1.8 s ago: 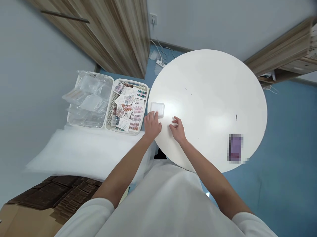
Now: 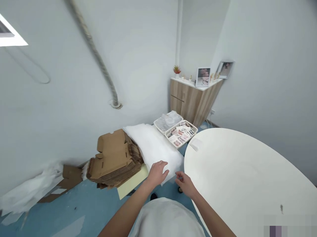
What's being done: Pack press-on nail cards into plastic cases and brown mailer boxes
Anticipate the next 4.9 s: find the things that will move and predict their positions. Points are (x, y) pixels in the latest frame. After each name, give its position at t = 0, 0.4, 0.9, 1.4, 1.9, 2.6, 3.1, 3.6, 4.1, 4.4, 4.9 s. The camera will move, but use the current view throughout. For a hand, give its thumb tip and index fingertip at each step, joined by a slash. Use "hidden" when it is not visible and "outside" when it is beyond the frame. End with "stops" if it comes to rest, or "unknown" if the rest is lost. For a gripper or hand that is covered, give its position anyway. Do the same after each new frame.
brown cardboard mailer box: (113, 157) (113, 157) (115, 154) (115, 154) (114, 151) (112, 147) (121, 143) (157, 140) (225, 178) (233, 197) (228, 194)
left hand: (168, 170)/(169, 165) (125, 167)/(125, 162) (117, 167)/(118, 169) (115, 163)/(117, 166) (103, 164)/(107, 166) (108, 171)/(104, 166) (107, 167)/(99, 162) (135, 155)/(135, 150) (201, 179)/(198, 175) (211, 191)/(209, 189) (210, 188)/(209, 186)
right hand: (177, 179)/(175, 175) (143, 169)/(142, 163) (127, 168)/(126, 160) (126, 177)/(124, 171) (127, 180)/(126, 170) (120, 148)/(123, 138) (127, 145)/(133, 136) (169, 152)/(175, 143) (266, 219)/(267, 206) outside/(273, 230) outside/(251, 223)

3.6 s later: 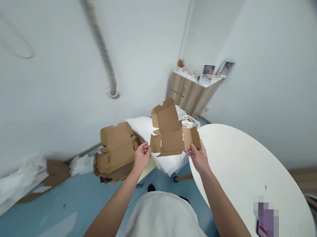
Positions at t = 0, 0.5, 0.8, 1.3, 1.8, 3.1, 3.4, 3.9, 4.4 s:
brown cardboard mailer box: (170, 133) (235, 169) (239, 185) (233, 182) (227, 178) (223, 180) (224, 180) (226, 180) (222, 178)
left hand: (150, 147)/(148, 143) (211, 169)/(207, 166) (219, 180)/(216, 177) (217, 177)/(215, 175) (210, 170)/(206, 159) (209, 182)/(215, 179) (210, 183)/(226, 174) (210, 184)/(225, 174) (203, 170)/(202, 164)
right hand: (192, 144)/(194, 136) (272, 198)/(270, 188) (270, 214)/(267, 206) (255, 214)/(249, 203) (245, 208)/(254, 203) (240, 194)/(233, 186) (239, 196)/(231, 187) (218, 194)/(229, 179) (219, 196)/(228, 180)

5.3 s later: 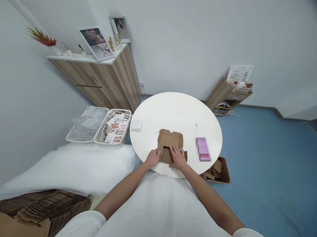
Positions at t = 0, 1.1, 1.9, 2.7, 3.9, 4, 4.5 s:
left hand: (160, 152)/(159, 153) (160, 156)/(158, 148) (160, 166)/(160, 143) (162, 167)/(161, 144) (170, 163)/(165, 142) (170, 161)/(164, 142) (168, 160)/(159, 146)
right hand: (170, 167)/(170, 147) (172, 168)/(169, 146) (184, 161)/(189, 154) (177, 155)/(178, 153) (184, 156)/(184, 151) (184, 155)/(183, 150) (181, 154)/(182, 146)

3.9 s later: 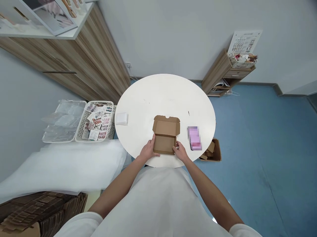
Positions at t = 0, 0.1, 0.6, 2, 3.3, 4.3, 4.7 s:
small white wrapped case: (121, 118) (121, 118) (121, 118) (125, 119) (163, 141) stops
left hand: (160, 156)/(154, 135) (159, 153)/(153, 135) (157, 153)/(148, 139) (122, 123)/(119, 118) (157, 146)/(157, 140) (162, 156)/(161, 144) (167, 159)/(160, 144)
right hand: (174, 147)/(175, 142) (174, 147)/(174, 141) (171, 146)/(173, 137) (125, 120)/(128, 117) (168, 147)/(167, 142) (176, 141)/(175, 138) (179, 125)/(177, 126)

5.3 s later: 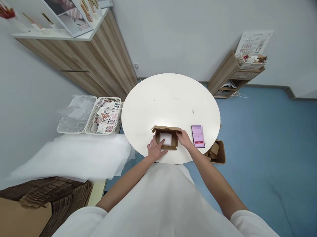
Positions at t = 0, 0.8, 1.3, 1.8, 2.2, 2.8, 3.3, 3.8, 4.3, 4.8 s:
brown cardboard mailer box: (166, 137) (166, 141) (166, 143) (166, 142) (165, 136) (165, 136) (167, 135) (166, 131) (165, 131) (164, 133)
left hand: (167, 150)/(164, 140) (153, 141)/(156, 133) (148, 138)/(153, 136) (156, 143)/(157, 138) (159, 148)/(156, 133) (158, 144)/(157, 132) (157, 136)/(157, 129) (158, 129)/(157, 126) (157, 131)/(156, 129) (154, 134)/(155, 130)
right hand: (177, 132)/(174, 131) (175, 137)/(174, 133) (183, 149)/(180, 136) (178, 147)/(177, 142) (173, 147)/(176, 137) (175, 146)/(173, 134) (176, 137)/(176, 131) (175, 128)/(176, 130) (176, 130)/(173, 129) (177, 133)/(173, 127)

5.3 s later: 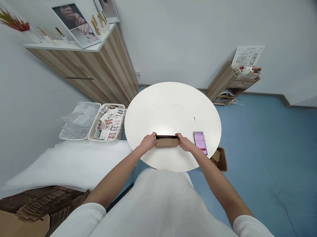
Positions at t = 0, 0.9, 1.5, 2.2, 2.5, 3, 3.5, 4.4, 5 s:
brown cardboard mailer box: (167, 141) (166, 140) (167, 141) (167, 139) (167, 139) (166, 141) (168, 154) (175, 151) (242, 156)
left hand: (156, 141)/(157, 137) (154, 141)/(157, 135) (157, 146)/(158, 137) (159, 144)/(159, 136) (160, 145)/(158, 134) (158, 144)/(156, 140) (159, 155)/(158, 148) (168, 155)/(165, 146) (231, 155)/(229, 145)
right hand: (179, 142)/(175, 136) (180, 141)/(175, 135) (179, 141)/(175, 136) (180, 134)/(177, 136) (180, 141)/(178, 133) (178, 144)/(177, 139) (178, 156)/(180, 150) (186, 158)/(186, 149) (252, 168)/(251, 163)

